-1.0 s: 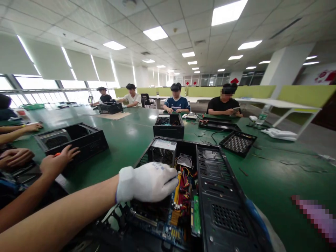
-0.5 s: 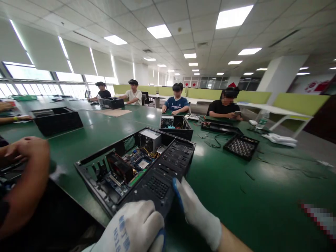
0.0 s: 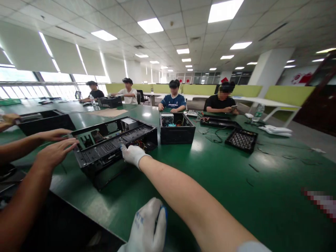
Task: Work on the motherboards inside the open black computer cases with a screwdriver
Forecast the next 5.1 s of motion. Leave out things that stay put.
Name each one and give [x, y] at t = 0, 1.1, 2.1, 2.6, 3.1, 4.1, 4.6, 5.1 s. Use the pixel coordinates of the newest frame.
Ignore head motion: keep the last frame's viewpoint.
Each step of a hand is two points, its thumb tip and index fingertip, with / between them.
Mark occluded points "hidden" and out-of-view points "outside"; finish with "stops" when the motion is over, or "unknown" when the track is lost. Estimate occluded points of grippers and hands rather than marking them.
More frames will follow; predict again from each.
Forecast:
black computer case with green motherboard: [176, 128] [175, 134] [245, 218] [259, 229] [262, 235] [259, 231] [259, 230] [257, 228]
blue CPU cooler fan: hidden [172, 130] [172, 130] [197, 186] [198, 183] [217, 183] [224, 181] [227, 178]
left hand: [166, 216]/[167, 204] [153, 212]/[156, 212] [224, 251]/[222, 245] outside outside outside outside outside

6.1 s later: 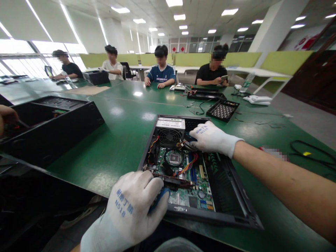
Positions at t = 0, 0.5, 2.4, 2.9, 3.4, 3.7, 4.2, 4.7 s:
left hand: [163, 189]/[161, 191] [163, 190]/[161, 191] [176, 162]/[179, 154] [175, 160]/[177, 154] [175, 160]/[177, 154] [175, 160]/[177, 154] [175, 160]/[178, 153] [175, 163]/[178, 153]
right hand: [190, 142]/[195, 139] [188, 141]/[194, 140] [224, 156]/[220, 155] [223, 157]/[219, 156] stops

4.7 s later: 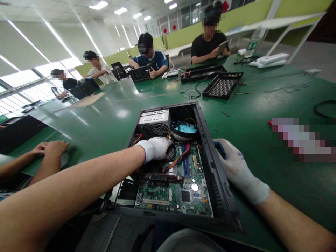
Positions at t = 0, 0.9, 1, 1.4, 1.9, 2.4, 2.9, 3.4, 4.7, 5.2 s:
black computer case with green motherboard: [172, 168] [171, 164] [172, 164] [172, 164] [175, 166] [162, 162] [96, 147] [53, 144] stops
black computer case with black motherboard: [141, 74] [141, 74] [141, 74] [141, 74] [141, 74] [141, 74] [141, 74] [131, 96] [145, 124] [166, 147]
left hand: [167, 157]/[170, 146] [167, 158]/[170, 148] [166, 158]/[169, 147] [167, 159]/[170, 147] [165, 161]/[168, 148] [146, 194]/[148, 190] [111, 164]/[118, 162] [153, 157]/[152, 161] [125, 147]/[128, 142] [136, 176]/[134, 180]
right hand: [211, 145]/[208, 146] [210, 146]/[207, 147] [210, 146]/[207, 147] [209, 147]/[208, 150] [215, 142]/[207, 139] [190, 149]/[188, 133] [99, 132]/[110, 124] [135, 105]/[137, 97] [155, 137]/[161, 129] [184, 191]/[178, 182]

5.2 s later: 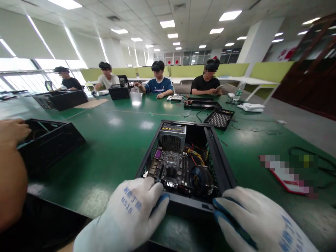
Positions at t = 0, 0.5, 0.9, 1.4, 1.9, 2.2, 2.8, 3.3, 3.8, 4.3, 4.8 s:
black computer case with black motherboard: [186, 168] [205, 193] [189, 191] [190, 191] [191, 191] [192, 188] [192, 187] stops
left hand: [165, 195]/[159, 199] [192, 198]/[184, 198] [179, 178]/[182, 169] [174, 178]/[181, 168] [175, 176]/[180, 165] [177, 173]/[179, 166] [177, 173]/[180, 166] stops
right hand: [222, 214]/[213, 205] [284, 183]/[262, 183] [240, 162]/[235, 168] [235, 168]/[231, 174] [234, 169]/[230, 175] [235, 168]/[231, 175] [234, 168]/[230, 175] [232, 169]/[230, 176] stops

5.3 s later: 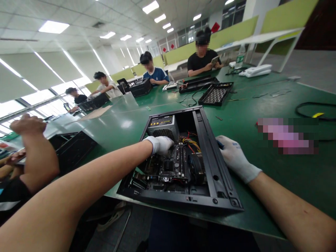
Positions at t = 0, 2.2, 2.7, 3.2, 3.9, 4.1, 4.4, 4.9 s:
black computer case with black motherboard: [180, 161] [168, 148] [168, 149] [169, 147] stops
right hand: [211, 140]/[212, 147] [211, 144]/[210, 147] stops

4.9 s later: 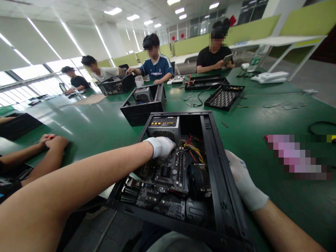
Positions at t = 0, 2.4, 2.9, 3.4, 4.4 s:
black computer case with black motherboard: [177, 175] [92, 149] [38, 140] stops
black computer case with dark round fan: [144, 105] [144, 105] [141, 105] [144, 113] [170, 166]
right hand: [216, 158]/[213, 157] [117, 138]/[130, 131] [138, 113]/[140, 105] [142, 117]/[149, 113] [185, 219]/[183, 209]

